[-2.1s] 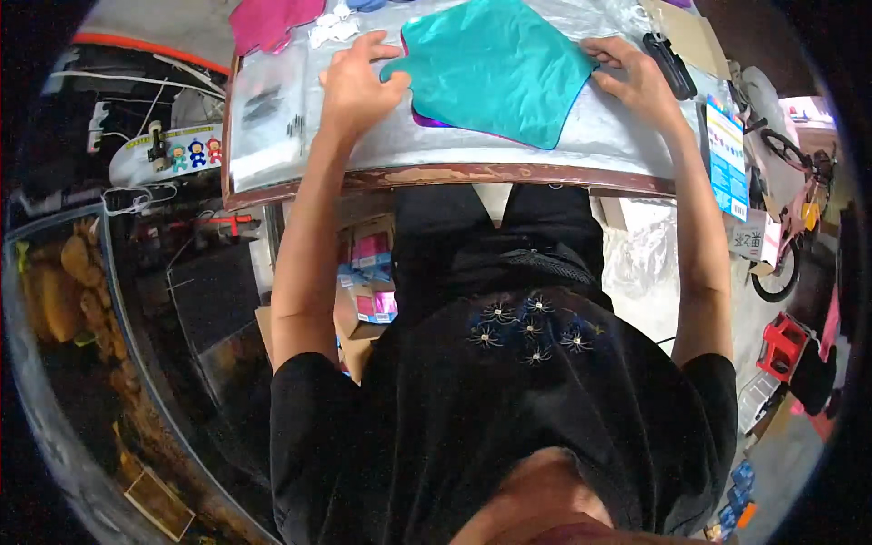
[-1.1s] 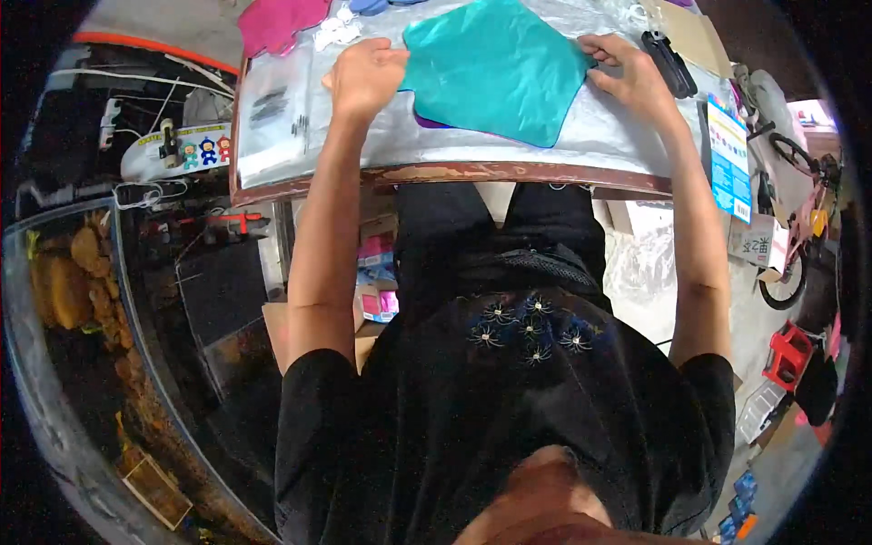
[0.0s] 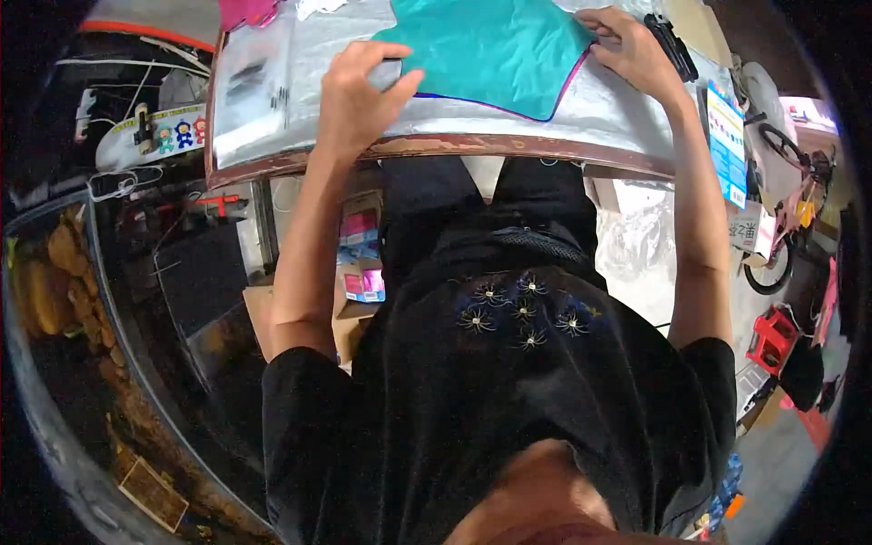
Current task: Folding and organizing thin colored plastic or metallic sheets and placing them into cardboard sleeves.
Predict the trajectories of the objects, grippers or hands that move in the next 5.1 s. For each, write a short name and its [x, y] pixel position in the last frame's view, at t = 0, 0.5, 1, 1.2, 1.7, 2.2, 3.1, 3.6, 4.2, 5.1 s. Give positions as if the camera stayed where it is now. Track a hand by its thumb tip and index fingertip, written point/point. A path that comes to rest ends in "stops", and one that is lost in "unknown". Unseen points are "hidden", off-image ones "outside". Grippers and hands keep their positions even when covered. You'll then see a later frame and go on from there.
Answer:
left hand: [413, 77]/[407, 54] [419, 97]/[411, 67] [420, 100]/[416, 75] [417, 97]/[415, 72] [389, 53]/[385, 40] [387, 31]/[390, 20] [391, 37]/[392, 26] [396, 39]/[391, 24] [402, 37]/[394, 22] [381, 36]/[390, 20]
right hand: [600, 54]/[584, 18] [599, 52]/[582, 15] [603, 60]/[582, 13] [585, 78]/[559, 30] [598, 73]/[581, 37] [589, 76]/[570, 47] [595, 68]/[582, 31] [592, 67]/[580, 27] [591, 64]/[581, 25] [601, 54]/[586, 18]

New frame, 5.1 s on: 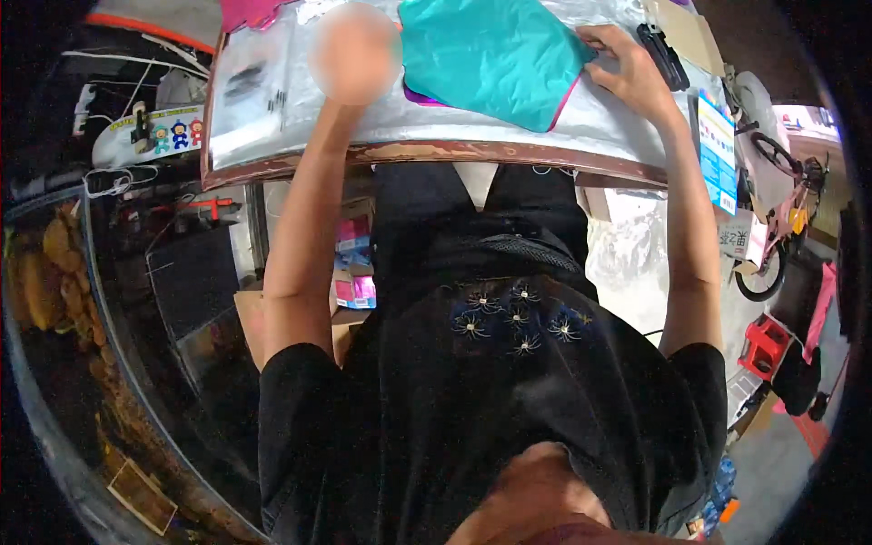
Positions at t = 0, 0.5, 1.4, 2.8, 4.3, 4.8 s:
stack of teal and pink foil sheets: [490, 57] [487, 62] [486, 58] [491, 63] [486, 40] [482, 37]
left hand: [381, 42]/[389, 27] [395, 78]/[393, 66] [419, 87]/[407, 64] [432, 91]/[432, 83] [425, 79]/[416, 66] [432, 67]/[411, 75]
right hand: [596, 65]/[581, 30] [598, 65]/[588, 31] [585, 63]/[578, 34] [580, 99]/[552, 71] [583, 91]/[570, 81] [561, 68]/[572, 70]

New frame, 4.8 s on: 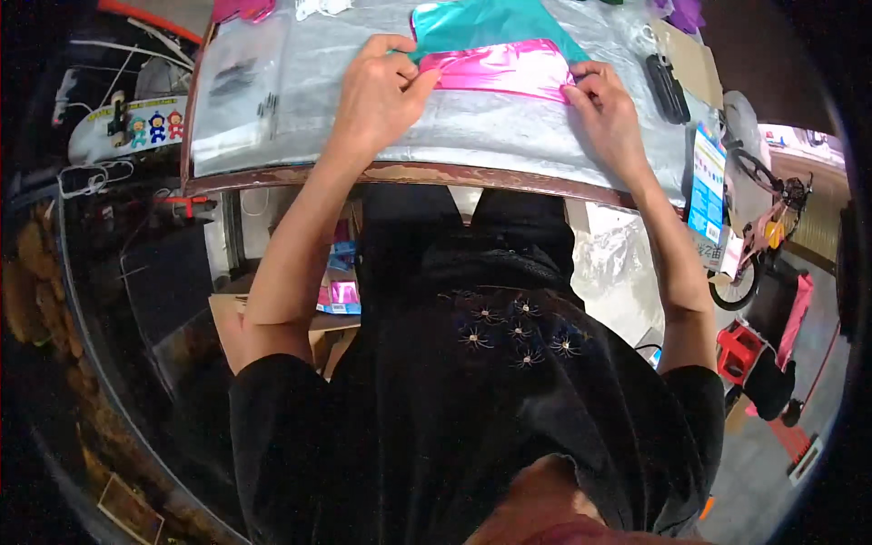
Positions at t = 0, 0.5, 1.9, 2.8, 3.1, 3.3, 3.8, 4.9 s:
stack of teal and pink foil sheets: [493, 52] [495, 56] [512, 51] [513, 60] [498, 61] [491, 61] [500, 59] [514, 57]
left hand: [438, 80]/[413, 85] [431, 77]/[413, 81] [512, 87]/[504, 68] [495, 87]/[495, 67] [485, 78]/[489, 59] [474, 65]/[470, 42] [482, 35]/[483, 8] [503, 60]/[501, 42]
right hand: [568, 92]/[578, 94] [570, 97]/[584, 95] [554, 102]/[552, 58] [550, 31]/[553, 22] [528, 79]/[526, 66] [521, 94]/[518, 84] [510, 95]/[508, 86] [514, 95]/[514, 85]

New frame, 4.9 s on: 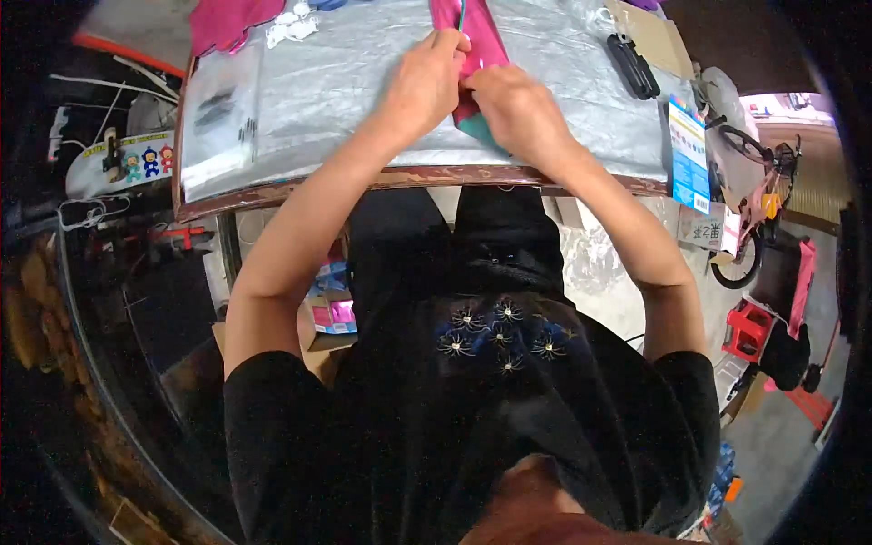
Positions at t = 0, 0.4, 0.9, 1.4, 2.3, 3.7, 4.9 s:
stack of teal and pink foil sheets: [476, 57] [486, 66] [484, 71] [485, 72] [474, 74] stops
left hand: [465, 61]/[462, 45] [483, 80]/[480, 54] [485, 91]/[478, 62] [481, 89]/[466, 61] [475, 93]/[463, 62] [464, 20]/[483, 14] [431, 87]/[443, 77]
right hand: [479, 94]/[478, 84] [501, 66]/[517, 61] [484, 9]/[515, 14] [496, 40]/[523, 35] [478, 40]/[476, 18] [489, 85]/[467, 54] [523, 77]/[502, 57]

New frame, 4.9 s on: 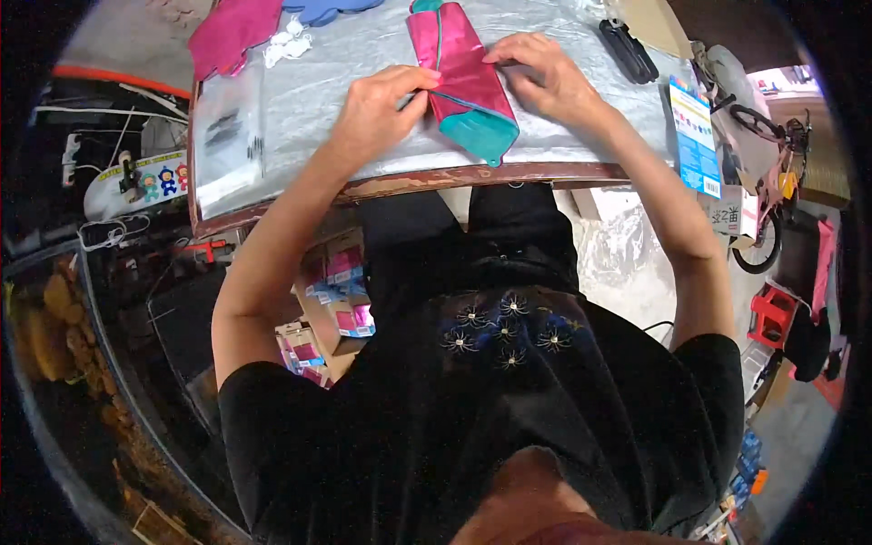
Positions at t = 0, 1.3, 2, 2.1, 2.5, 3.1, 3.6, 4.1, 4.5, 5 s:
stack of teal and pink foil sheets: [461, 76] [449, 41] [468, 55] [474, 57] [480, 73] [459, 106] [466, 120] [472, 96] [497, 68] [495, 77]
left hand: [423, 94]/[434, 84] [441, 45]/[403, 46] [443, 27]/[462, 38] [454, 30]/[473, 38] [463, 55]/[476, 51] [457, 89]/[456, 69] [468, 102]/[470, 85] [478, 86]/[470, 76] [442, 64]/[438, 59] [441, 68]/[447, 52]
right hand: [513, 74]/[489, 57] [479, 61]/[489, 62] [513, 83]/[508, 93] [517, 86]/[512, 96] [525, 95]/[513, 106] [504, 103]/[494, 105] [510, 104]/[497, 106] [513, 85]/[506, 85] [540, 68]/[530, 68] [540, 77]/[534, 73]

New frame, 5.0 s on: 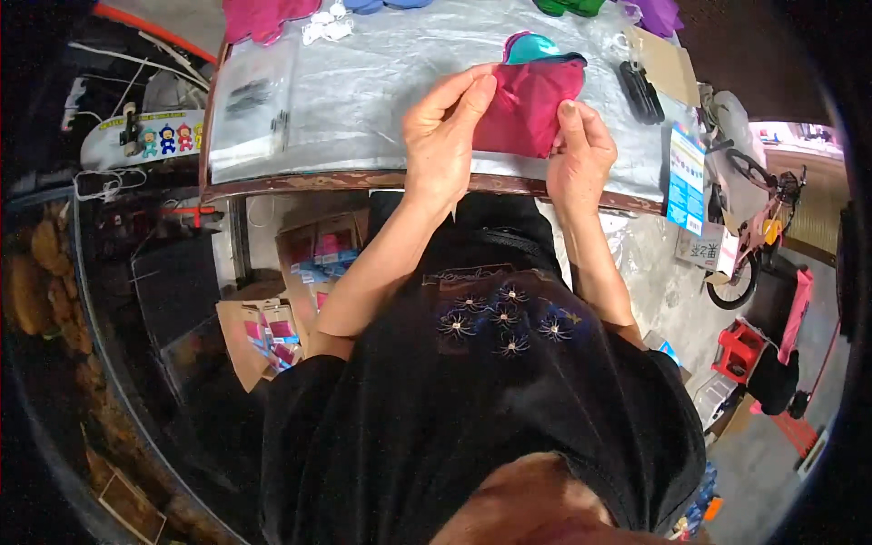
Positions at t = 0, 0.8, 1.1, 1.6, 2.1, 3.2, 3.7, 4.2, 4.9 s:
stack of teal and pink foil sheets: [529, 101] [487, 108] [491, 116] [519, 110] [532, 65] [499, 90] stops
left hand: [487, 84]/[493, 70] [485, 63]/[487, 68] [482, 67]/[486, 73] [510, 99]/[506, 87] [502, 71]/[504, 55] [473, 112]/[462, 112] [487, 114]/[465, 114] [486, 115]/[470, 117] [479, 111]/[463, 102]
right hand: [566, 107]/[560, 102] [524, 127]/[518, 128] [529, 149]/[522, 152] [555, 101]/[550, 95] [577, 75]/[573, 62] [527, 107]/[539, 111] [525, 111]/[536, 113] [524, 107]/[540, 111] [533, 129]/[512, 109]

